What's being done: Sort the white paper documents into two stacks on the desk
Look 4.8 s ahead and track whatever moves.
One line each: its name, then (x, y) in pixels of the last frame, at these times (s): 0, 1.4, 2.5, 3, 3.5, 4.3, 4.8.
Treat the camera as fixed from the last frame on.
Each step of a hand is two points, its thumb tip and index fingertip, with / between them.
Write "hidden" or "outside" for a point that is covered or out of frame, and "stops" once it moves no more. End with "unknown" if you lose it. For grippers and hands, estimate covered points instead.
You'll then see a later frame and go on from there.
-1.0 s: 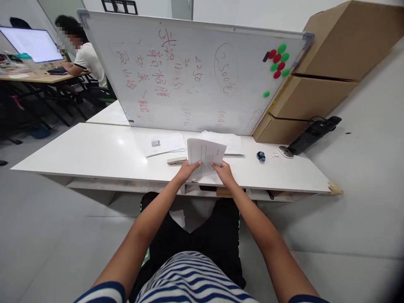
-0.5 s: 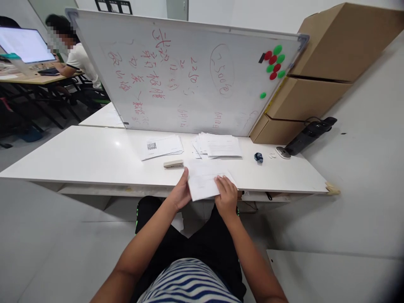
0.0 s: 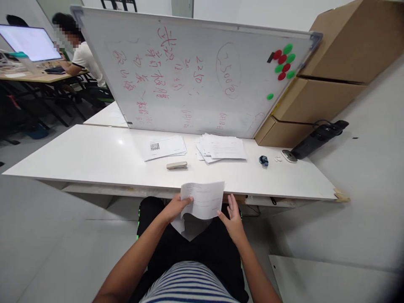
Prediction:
set of printed white papers: (202, 200) (211, 167) (206, 171) (199, 170) (198, 170) (219, 174) (221, 168)
left hand: (194, 197)/(196, 194) (199, 169)/(199, 169) (182, 153)/(179, 150) (182, 155)/(179, 150) (182, 156)/(181, 151) (181, 155)/(180, 151) (182, 157)/(183, 153)
right hand: (220, 209)/(232, 193) (224, 171)/(223, 169) (218, 177)/(217, 178) (211, 175)/(210, 175) (209, 175)/(209, 174) (229, 180)/(229, 177) (231, 175)/(232, 172)

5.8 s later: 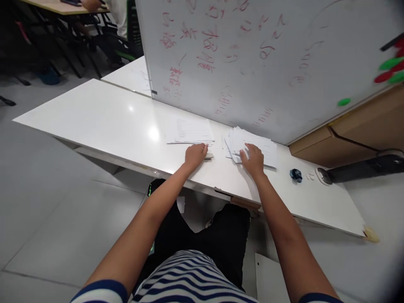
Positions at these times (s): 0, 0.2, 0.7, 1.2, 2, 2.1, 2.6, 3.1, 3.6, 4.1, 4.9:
set of white papers with blank top sheet: hidden hidden hidden hidden hidden hidden hidden (257, 148) (257, 146) (269, 154) (240, 180)
left hand: (207, 145)/(204, 152) (204, 143)/(202, 151) (202, 143)/(201, 150) (202, 142)/(201, 149) (202, 143)/(200, 150) (202, 142)/(200, 150) (202, 143)/(201, 150) (202, 143)/(201, 150) (203, 142)/(202, 150) (238, 151)/(235, 151) (222, 171)/(223, 170)
right hand: (241, 151)/(244, 144) (247, 163)/(253, 152) (254, 162)/(255, 154) (251, 163)/(254, 154) (249, 155)/(249, 150) (247, 155)/(249, 149) (246, 153)/(249, 148) (250, 151)/(253, 149) (248, 152)/(252, 147) (269, 165)/(269, 155) (251, 157)/(248, 148)

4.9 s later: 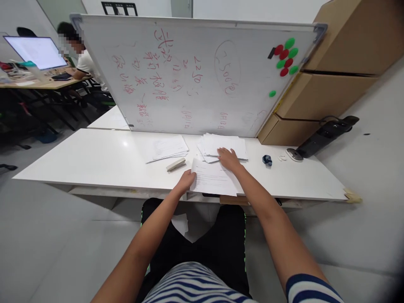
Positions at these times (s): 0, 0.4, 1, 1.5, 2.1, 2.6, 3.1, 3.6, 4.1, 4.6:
set of white papers with blank top sheet: (214, 178) (213, 178) (213, 177) (213, 176) (217, 171) (206, 170) (208, 172) (205, 174) (227, 175) (206, 183)
left hand: (196, 174)/(199, 174) (196, 173)/(198, 173) (196, 167)/(200, 175) (199, 169)/(200, 175) (198, 173)/(199, 172) (195, 171)/(194, 168) (198, 173)/(197, 170) (196, 172)/(197, 172) (179, 157)/(178, 155) (181, 161)/(184, 157)
right hand: (221, 156)/(217, 150) (220, 154)/(219, 155) (221, 158)/(218, 152) (197, 191)/(197, 182) (234, 173)/(236, 166) (219, 172)/(220, 168) (217, 176)/(219, 171) (221, 180)/(217, 177) (237, 188)/(237, 185) (215, 189)/(217, 186)

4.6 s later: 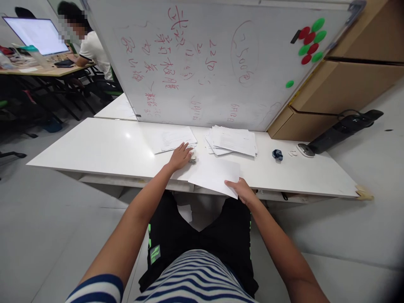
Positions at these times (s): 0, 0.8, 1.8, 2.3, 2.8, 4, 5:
set of white papers with blank top sheet: (215, 175) (203, 168) (207, 166) (209, 167) (221, 169) (170, 141) (177, 139)
set of printed white papers: hidden hidden hidden hidden hidden (225, 139) (237, 140)
right hand: (225, 181)/(226, 179) (215, 174)/(214, 170) (217, 173)/(218, 170) (218, 173)/(219, 170) (227, 174)/(231, 171) (186, 141)/(186, 137) (235, 143)/(238, 141)

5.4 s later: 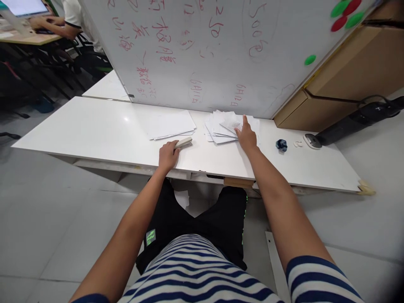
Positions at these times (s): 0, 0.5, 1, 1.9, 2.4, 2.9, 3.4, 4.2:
set of printed white papers: (238, 125) (235, 126) (234, 127) (206, 176) (213, 177) (217, 178) (220, 174) (208, 154)
left hand: (179, 148)/(179, 141) (178, 148)/(178, 141) (179, 148)/(178, 141) (188, 177)/(195, 176) (193, 177)/(194, 175) (197, 176)/(198, 173) (200, 179)/(200, 172) (192, 152)/(191, 145)
right hand: (236, 129)/(245, 116) (231, 136)/(231, 124) (232, 132)/(232, 134) (204, 195)/(195, 186) (210, 190)/(206, 176) (206, 195)/(204, 176) (244, 184)/(256, 167) (225, 150)/(224, 145)

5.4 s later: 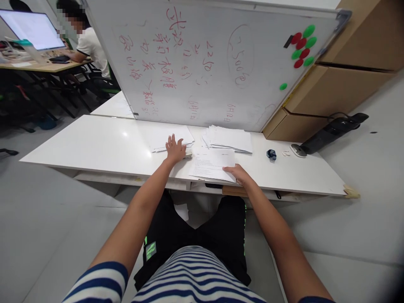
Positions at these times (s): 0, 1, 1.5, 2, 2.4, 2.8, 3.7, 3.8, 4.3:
set of printed white papers: (213, 164) (204, 162) (212, 157) (215, 156) (215, 157) (217, 153) (174, 137) stops
left hand: (187, 146)/(182, 141) (190, 151)/(186, 144) (188, 148)/(185, 143) (187, 148)/(185, 143) (188, 147)/(185, 144) (188, 148)/(186, 153) (189, 149)/(187, 158) stops
right hand: (223, 168)/(223, 166) (214, 166)/(215, 163) (221, 162)/(223, 161) (224, 163)/(227, 161) (223, 163)/(226, 160) (225, 163)/(228, 160) (190, 136)/(196, 127) (201, 136)/(204, 129) (220, 146)/(223, 143)

